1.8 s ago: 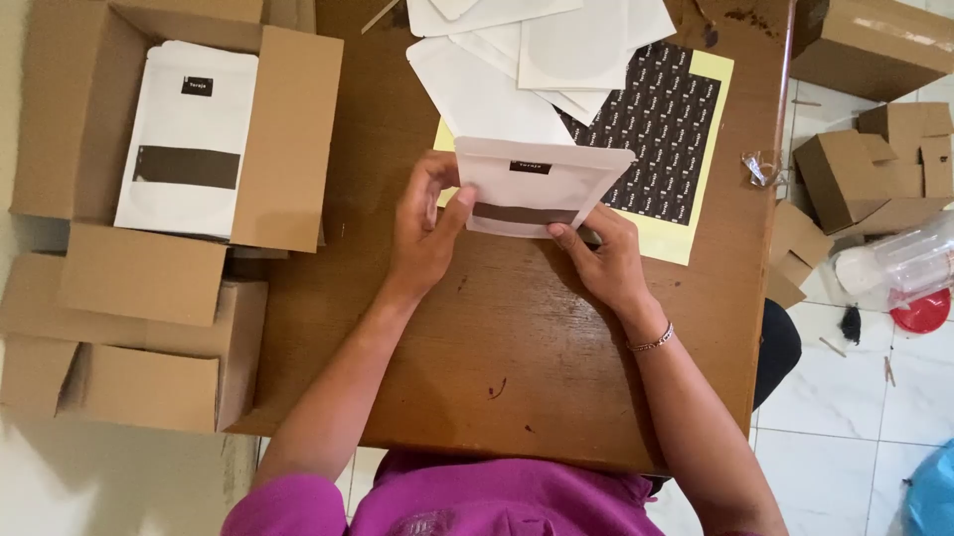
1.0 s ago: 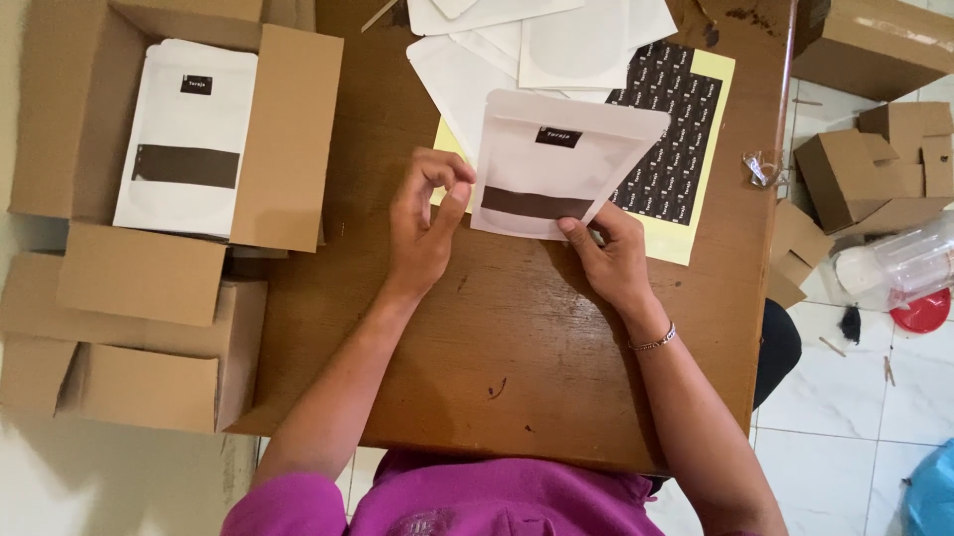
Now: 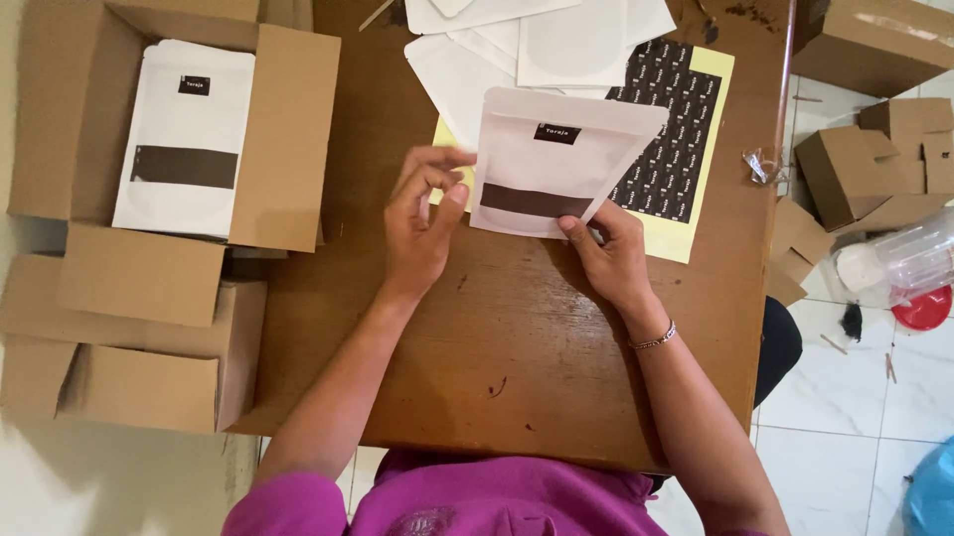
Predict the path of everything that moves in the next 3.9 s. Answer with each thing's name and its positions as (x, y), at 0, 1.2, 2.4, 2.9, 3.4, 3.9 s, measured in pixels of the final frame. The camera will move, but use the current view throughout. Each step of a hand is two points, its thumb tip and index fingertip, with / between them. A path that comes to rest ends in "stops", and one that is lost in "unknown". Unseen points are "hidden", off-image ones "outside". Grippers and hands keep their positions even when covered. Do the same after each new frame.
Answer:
white pouch with window and black label: (553, 161) (563, 124) (487, 142) (498, 145) (534, 171) (553, 190)
left hand: (468, 187)/(462, 202) (497, 203)/(492, 176) (515, 231)/(513, 196) (487, 197)/(483, 227) (526, 231)/(516, 233) (536, 246)/(518, 245)
right hand: (563, 221)/(563, 221) (539, 240)/(552, 228) (567, 220)/(562, 233) (567, 231)/(556, 220) (545, 243)/(554, 236) (585, 215)/(579, 245)

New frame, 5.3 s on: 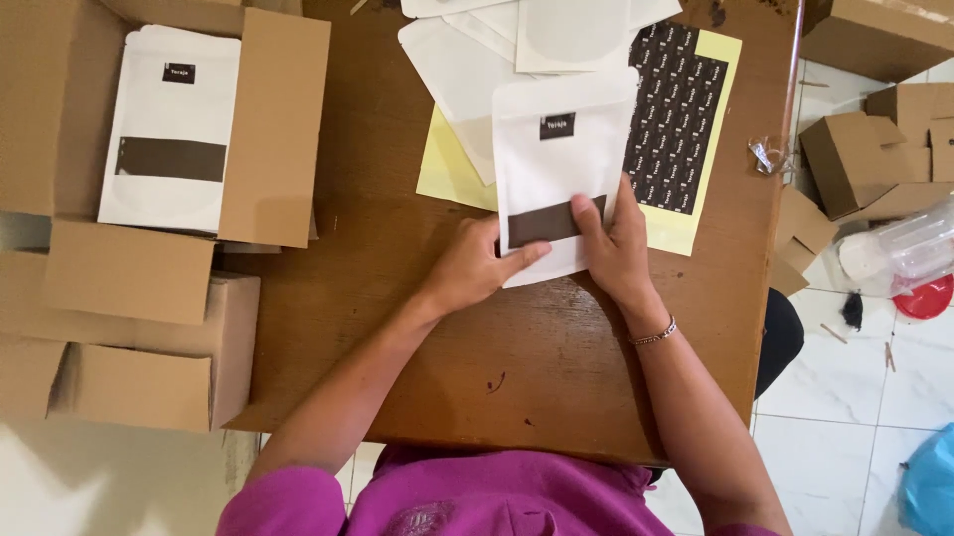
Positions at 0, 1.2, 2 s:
white pouch with window and black label: (559, 177) (558, 166) (610, 155)
left hand: (543, 251)/(534, 256) (534, 231)/(532, 237) (408, 160)/(409, 125)
right hand: (576, 199)/(584, 178) (535, 228)/(590, 151) (593, 195)/(598, 180)

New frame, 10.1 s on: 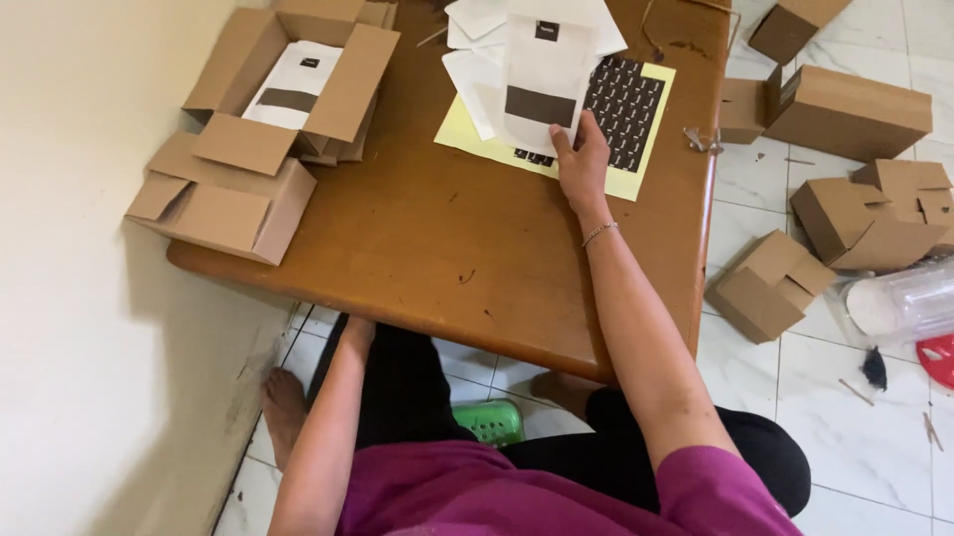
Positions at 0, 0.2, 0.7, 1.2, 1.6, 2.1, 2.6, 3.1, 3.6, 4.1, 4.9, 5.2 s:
white pouch with window and black label: (544, 74) (551, 72) (563, 68) (546, 115) (545, 128) (546, 122) (547, 116) (584, 66) (560, 64) (554, 67) stops
left hand: (363, 298)/(361, 294) (341, 281)/(339, 278) (224, 294)/(245, 292) (215, 356)/(202, 341) (258, 327)/(257, 316) (294, 268)/(283, 265) (412, 212)/(407, 206) (506, 91)/(503, 71) (520, 116)/(513, 90) (522, 121)/(516, 107) (520, 119)/(513, 96) (519, 117)/(513, 95)

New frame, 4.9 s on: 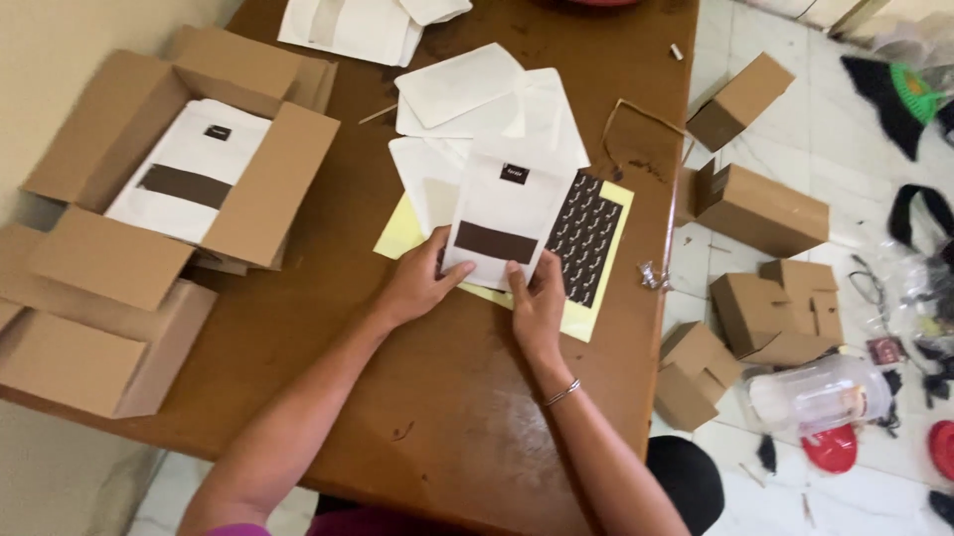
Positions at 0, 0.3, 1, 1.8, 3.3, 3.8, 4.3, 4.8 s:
white pouch with window and black label: (505, 213) (506, 213) (512, 219) (509, 220) (497, 237) (494, 241) (497, 241) (481, 214)
left hand: (470, 266)/(462, 233) (469, 263)/(462, 230) (463, 266)/(458, 232) (494, 263)/(485, 240) (485, 257)/(479, 251) (467, 248)/(467, 269) (465, 245)/(470, 263) (448, 234)/(454, 242)
right hand: (512, 265)/(525, 249) (510, 264)/(523, 248) (494, 280)/(528, 243) (496, 267)/(529, 238) (493, 254)/(498, 260) (484, 255)/(494, 260) (492, 257)/(498, 264) (492, 259)/(492, 258)

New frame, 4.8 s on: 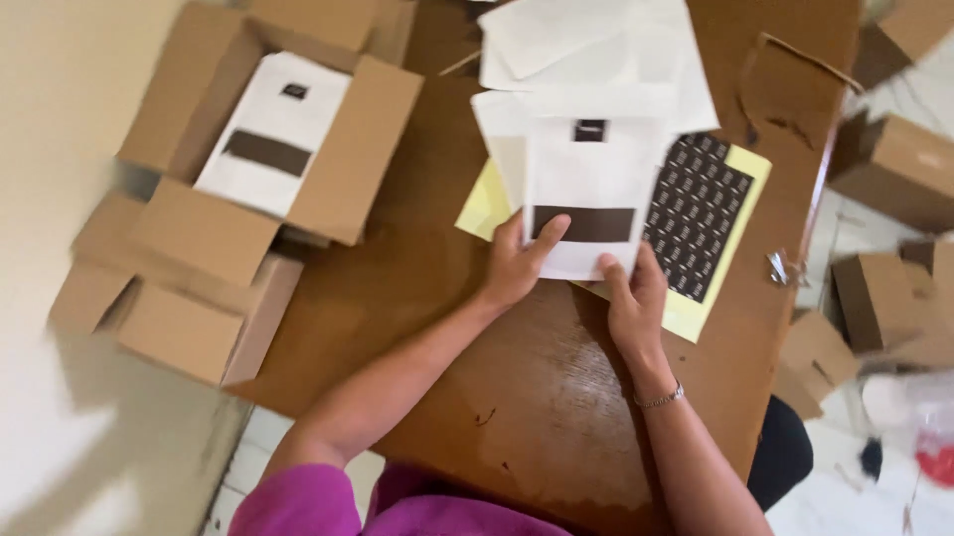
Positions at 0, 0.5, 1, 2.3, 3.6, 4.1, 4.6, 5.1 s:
white pouch with window and black label: (587, 182) (582, 162) (284, 138) stops
white pouch with window and black label: (504, 140) (504, 140) (504, 140) (561, 165) (645, 202) (659, 213) (613, 201) (668, 179)
left hand: (558, 224)/(562, 230) (571, 212)/(583, 203) (589, 234)/(601, 226) (561, 213)/(568, 198) (589, 258)/(569, 255) (607, 304)/(612, 302) (567, 238)/(556, 240) (575, 243)/(550, 185)
right hand: (607, 255)/(607, 252) (561, 263)/(618, 212) (370, 296)/(375, 227) (644, 275)/(634, 262) (640, 267)/(696, 241) (644, 272)/(639, 254) (614, 271)/(623, 253) (635, 261)/(634, 247)

